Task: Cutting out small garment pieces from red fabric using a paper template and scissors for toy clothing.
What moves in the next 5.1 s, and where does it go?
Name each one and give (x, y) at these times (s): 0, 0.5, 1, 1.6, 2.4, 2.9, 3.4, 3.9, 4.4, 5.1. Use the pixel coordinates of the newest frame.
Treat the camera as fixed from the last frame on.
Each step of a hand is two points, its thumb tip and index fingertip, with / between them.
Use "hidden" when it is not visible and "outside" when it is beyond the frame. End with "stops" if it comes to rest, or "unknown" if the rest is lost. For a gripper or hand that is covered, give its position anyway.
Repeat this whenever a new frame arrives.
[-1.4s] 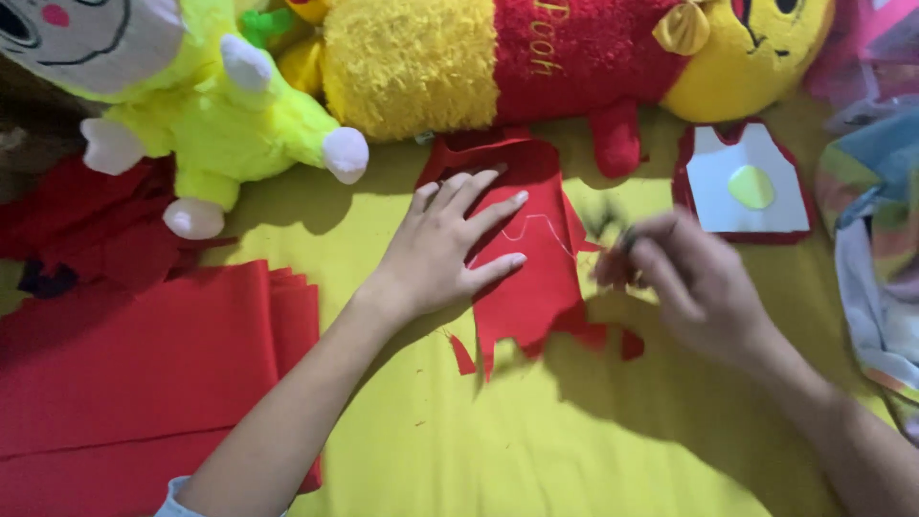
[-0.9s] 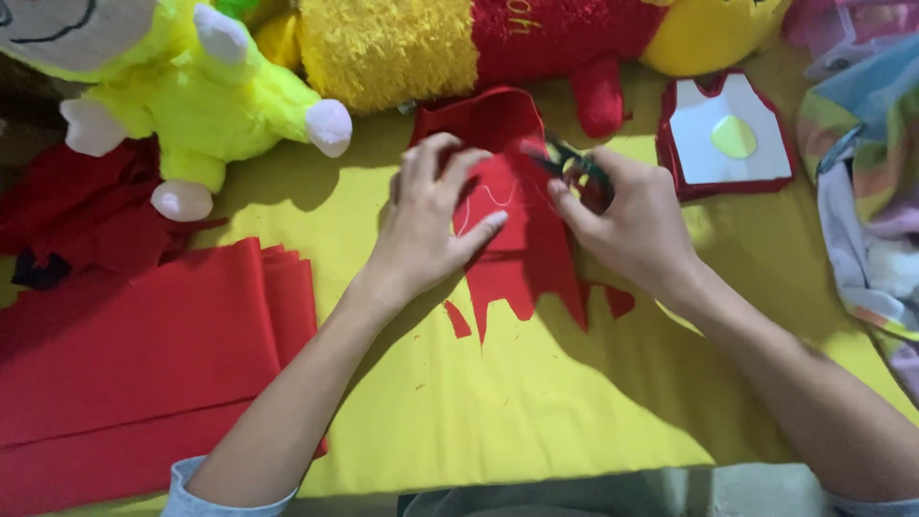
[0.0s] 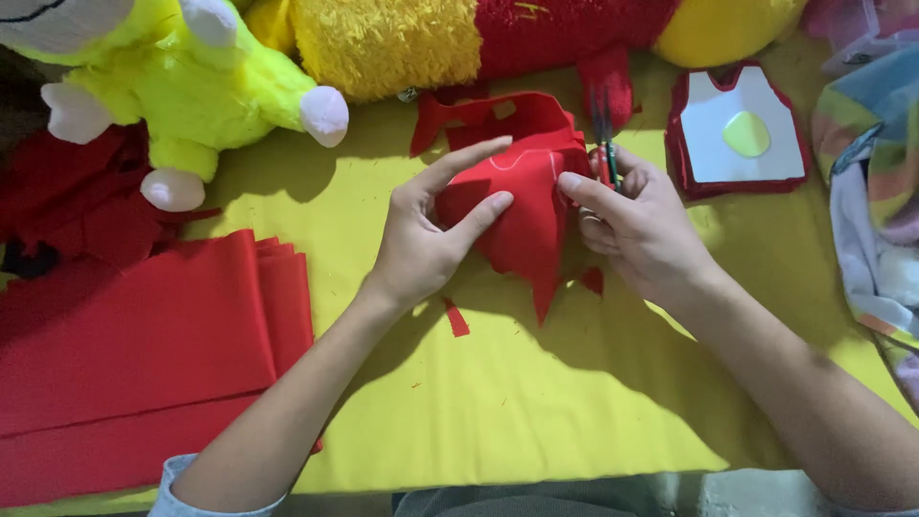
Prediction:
red fabric piece with chalk outline: (517, 194) (513, 196) (489, 183) (481, 178) (476, 184) stops
dark green thread snips: (605, 151) (613, 149) (590, 179) (547, 205) (545, 207) (544, 217) (544, 207) (542, 209) stops
left hand: (507, 196)/(508, 144) (514, 210)/(522, 191) (490, 191)/(494, 167) (493, 195)/(481, 163) (499, 193)/(477, 148) (511, 208)/(476, 144) (513, 206)/(474, 140) (512, 204)/(471, 138) (515, 208)/(471, 141) (519, 207)/(475, 144)
right hand: (560, 178)/(588, 179) (561, 179)/(590, 179) (554, 196)/(568, 188) (565, 204)/(561, 262) (560, 201)/(558, 261) (555, 212)/(548, 262) (564, 214)/(541, 246) (567, 217)/(539, 243) (560, 218)/(541, 254) (548, 220)/(531, 260)

